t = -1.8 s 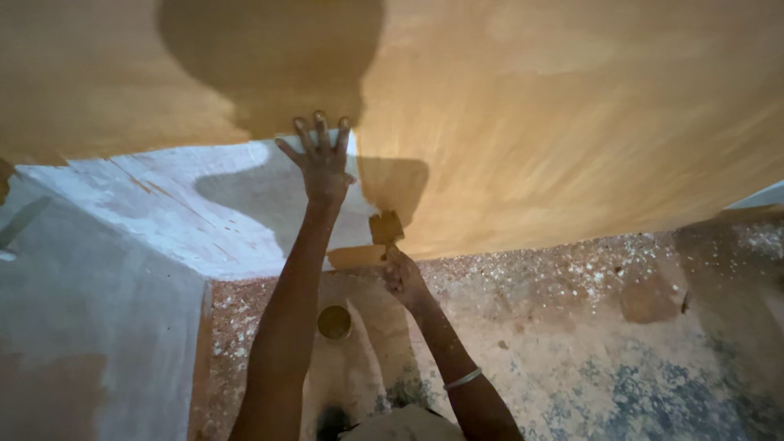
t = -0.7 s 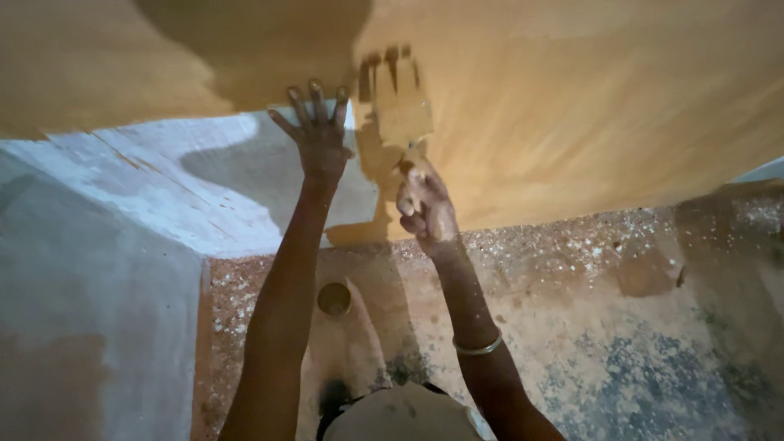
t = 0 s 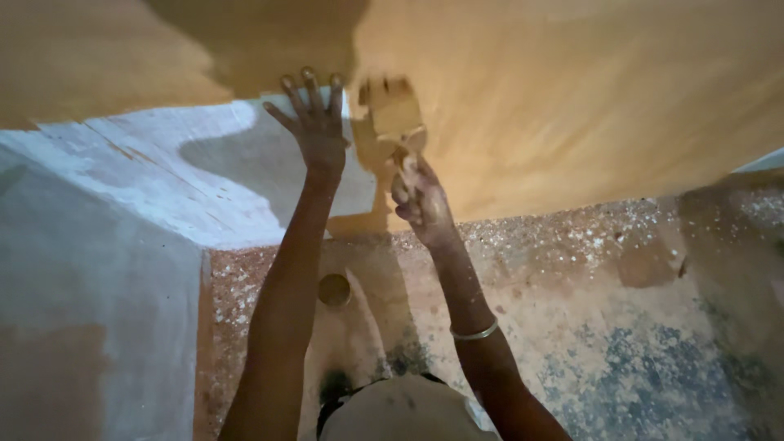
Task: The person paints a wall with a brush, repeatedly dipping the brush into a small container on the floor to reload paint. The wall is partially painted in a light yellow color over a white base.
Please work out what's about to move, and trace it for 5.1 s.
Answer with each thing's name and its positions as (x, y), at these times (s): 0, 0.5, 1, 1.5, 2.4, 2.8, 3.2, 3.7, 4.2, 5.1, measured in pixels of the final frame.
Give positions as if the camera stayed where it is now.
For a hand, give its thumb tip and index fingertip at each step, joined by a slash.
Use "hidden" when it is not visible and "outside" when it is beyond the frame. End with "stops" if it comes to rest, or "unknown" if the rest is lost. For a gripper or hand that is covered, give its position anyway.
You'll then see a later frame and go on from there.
wide flat paintbrush: (398, 127) (381, 199) (386, 136) (383, 118) (385, 128) (385, 168) (380, 166) (380, 120) (386, 189) (390, 139)
left hand: (352, 135)/(336, 79) (350, 138)/(337, 77) (348, 134)/(336, 79) (349, 122)/(333, 74) (323, 113)/(333, 78) (351, 134)/(337, 80) (355, 135)/(332, 80) (349, 140)/(335, 83) (353, 134)/(336, 77) (352, 144)/(334, 91)
right hand: (409, 170)/(395, 168) (388, 210)/(378, 217) (405, 172)/(389, 166) (396, 172)/(385, 166) (389, 178)/(384, 174) (396, 192)/(386, 194) (389, 201)/(380, 192) (403, 187)/(384, 168) (396, 205)/(382, 210) (405, 181)/(393, 179)

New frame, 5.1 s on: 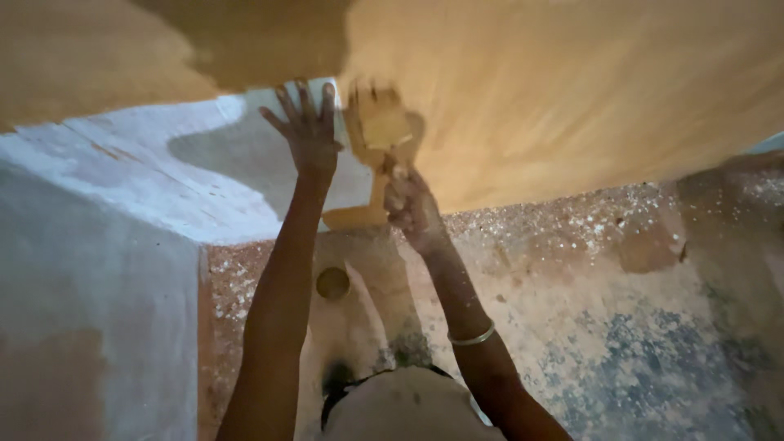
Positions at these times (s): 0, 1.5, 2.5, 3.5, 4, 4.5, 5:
wide flat paintbrush: (387, 134) (391, 127) (384, 158) (377, 196) (386, 214) (333, 280) (329, 288)
left hand: (348, 139)/(328, 84) (347, 146)/(332, 88) (346, 145)/(333, 90) (347, 151)/(333, 94) (335, 158)/(316, 124) (305, 315)/(300, 312) (321, 317)/(318, 314)
right hand: (403, 178)/(391, 175) (407, 185)/(397, 168) (397, 187)/(379, 184) (391, 212)/(382, 212) (398, 239)/(390, 246) (348, 287)/(340, 279) (340, 288)/(342, 286)

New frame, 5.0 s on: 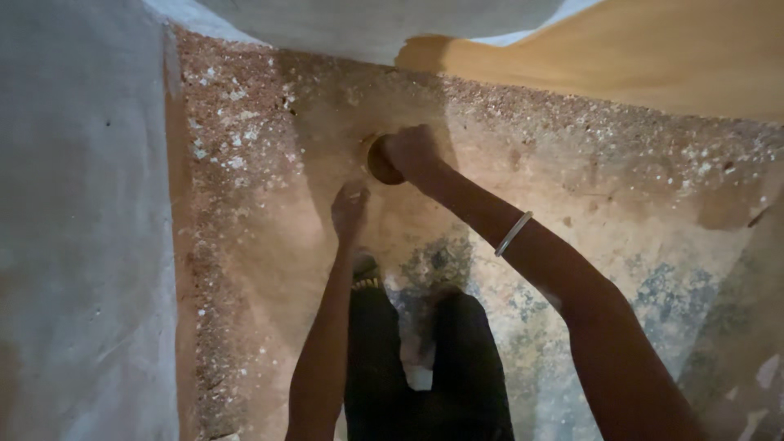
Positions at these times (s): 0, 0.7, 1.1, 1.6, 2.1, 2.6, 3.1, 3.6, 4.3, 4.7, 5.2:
wide flat paintbrush: (385, 153) (390, 150) (401, 156) (422, 170) (412, 164) (425, 174) (422, 159) (433, 175) (420, 175) (481, 146) (540, 48)
left hand: (366, 190)/(361, 184) (368, 188)/(367, 183) (367, 184)/(366, 183) (363, 183)/(367, 182) (364, 182)/(361, 190) (366, 184)/(362, 187) (366, 181)/(366, 181) (365, 183)/(361, 187) (364, 182)/(357, 181) (420, 139)/(410, 96) outside
right hand: (399, 157)/(403, 155) (407, 154)/(408, 154) (418, 171)/(415, 165) (446, 185)/(437, 173) (441, 176)/(433, 166) (453, 180)/(443, 176) (447, 187)/(438, 169) (459, 190)/(451, 180) (453, 220)/(440, 185) (475, 191)/(476, 176) (542, 96)/(536, 93)

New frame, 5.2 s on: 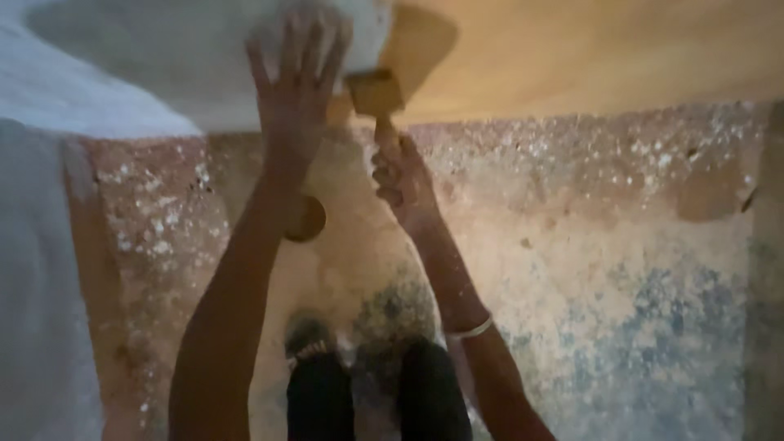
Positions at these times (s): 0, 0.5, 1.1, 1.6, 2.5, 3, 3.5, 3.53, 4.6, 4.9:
wide flat paintbrush: (379, 104) (394, 83) (390, 101) (381, 136) (378, 141) (440, 13) (369, 150) (370, 144) (401, 81) (407, 47)
right hand: (397, 146)/(391, 144) (413, 140)/(398, 138) (408, 149)/(403, 141) (400, 166)/(383, 172) (387, 173)/(382, 174) (433, 141)/(425, 125) (378, 172)/(378, 171) (381, 168)/(380, 166) (428, 143)/(406, 140) (423, 129)/(400, 134)

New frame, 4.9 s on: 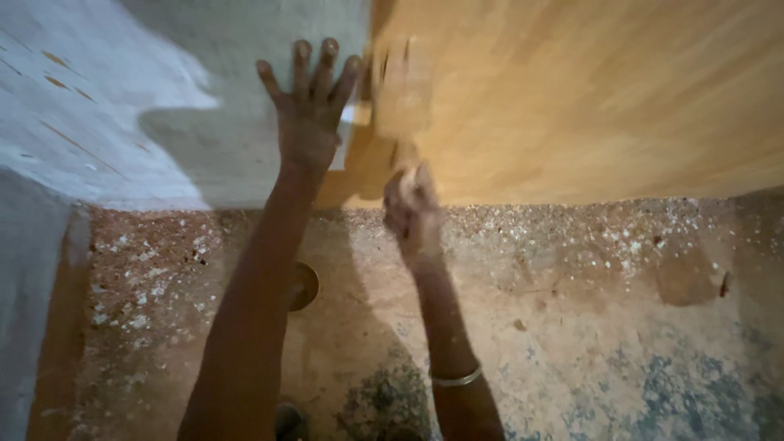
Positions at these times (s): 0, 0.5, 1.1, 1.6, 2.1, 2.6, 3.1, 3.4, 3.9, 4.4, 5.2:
wide flat paintbrush: (404, 110) (381, 175) (362, 224) (392, 143) (390, 166) (371, 218) (434, 83) (371, 226) outside (443, 1) outside
left hand: (298, 89)/(350, 60) (320, 104)/(351, 58) (335, 123)/(350, 69) (318, 111)/(347, 61) (336, 123)/(352, 60) (311, 90)/(350, 61) (338, 131)/(348, 62) (311, 97)/(351, 67) (334, 7)/outside outside (341, 7)/outside
right hand: (418, 177)/(397, 183) (403, 210)/(387, 209) (371, 244)/(365, 244) (406, 199)/(390, 204) (411, 203)/(395, 206) (386, 237)/(372, 242) (435, 181)/(424, 181) (378, 240)/(372, 245) (464, 124)/(445, 123) (458, 93)/(445, 108) (537, 11)/(539, 6)

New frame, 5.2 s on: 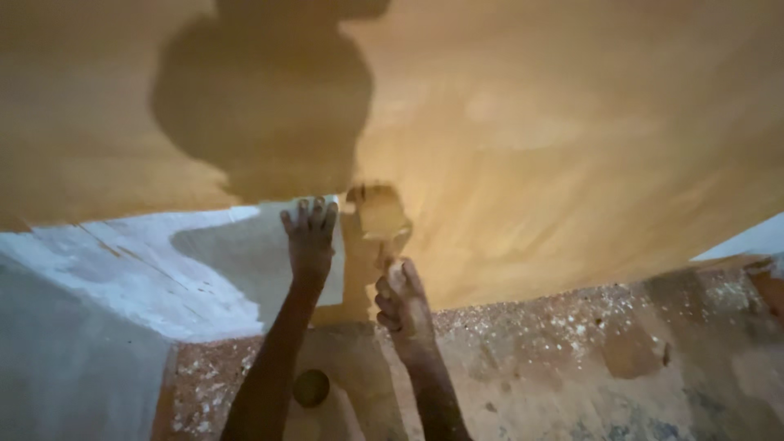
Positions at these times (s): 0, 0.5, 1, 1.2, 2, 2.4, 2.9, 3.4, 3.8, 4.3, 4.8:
wide flat paintbrush: (383, 224) (371, 300) (376, 210) (368, 297) (384, 304) (400, 229) (415, 228) (408, 287) (448, 196) (445, 207) (404, 285)
left hand: (333, 243)/(331, 201) (335, 246)/(332, 202) (331, 237)/(332, 197) (331, 237)/(331, 196) (321, 222)/(326, 197) (332, 232)/(330, 199) (385, 242)/(378, 220) (357, 233)/(357, 227) (358, 219)/(360, 207) (368, 226)/(373, 215) (355, 218)/(361, 216)
right hand: (390, 276)/(393, 271) (377, 317)/(377, 317) (390, 259)/(377, 260) (375, 308)/(375, 314) (393, 316)/(385, 327) (408, 275)/(399, 277) (427, 268)/(420, 274) (415, 294)/(407, 301) (454, 251)/(446, 249) (453, 262)/(448, 262) (415, 292)/(407, 296)

